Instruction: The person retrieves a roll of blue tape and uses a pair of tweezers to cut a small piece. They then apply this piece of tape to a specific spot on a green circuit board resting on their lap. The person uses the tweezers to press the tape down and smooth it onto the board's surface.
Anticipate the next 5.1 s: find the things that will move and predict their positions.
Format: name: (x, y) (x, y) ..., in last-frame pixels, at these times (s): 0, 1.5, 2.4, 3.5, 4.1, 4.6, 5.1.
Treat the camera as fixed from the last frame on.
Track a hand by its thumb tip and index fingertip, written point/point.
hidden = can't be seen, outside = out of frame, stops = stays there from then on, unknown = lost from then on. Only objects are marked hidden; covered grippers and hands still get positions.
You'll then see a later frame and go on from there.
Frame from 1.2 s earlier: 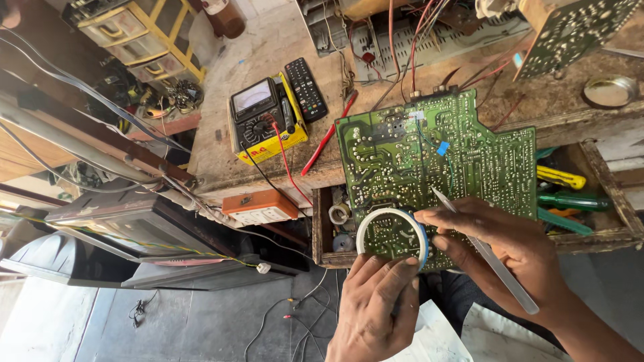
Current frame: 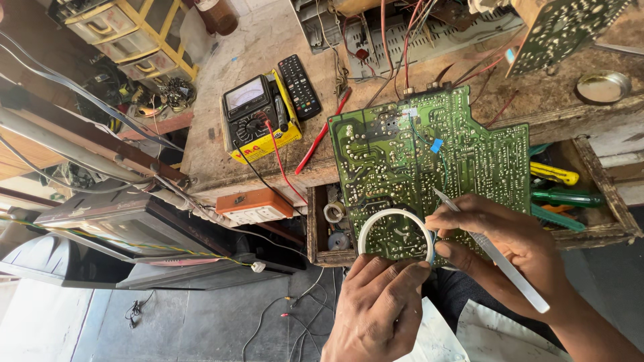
blue tape roll: (396, 242) (376, 238) (387, 204) (361, 94) (353, 108) (347, 122) (403, 303)
metal tweezers: (493, 252) (473, 222) (485, 202) (463, 121) (470, 116) (476, 124) (480, 293)
left hand: (415, 283)/(421, 262) (394, 274)/(386, 256) (401, 259)/(421, 226) (393, 122)/(409, 109) (392, 132)/(403, 117) (389, 125)/(392, 114) (421, 302)/(412, 281)
right hand: (441, 249)/(433, 220) (432, 226)/(415, 201) (433, 221)/(433, 204) (424, 115)/(436, 112) (425, 116)/(435, 108) (430, 124)/(437, 116) (452, 303)/(431, 280)

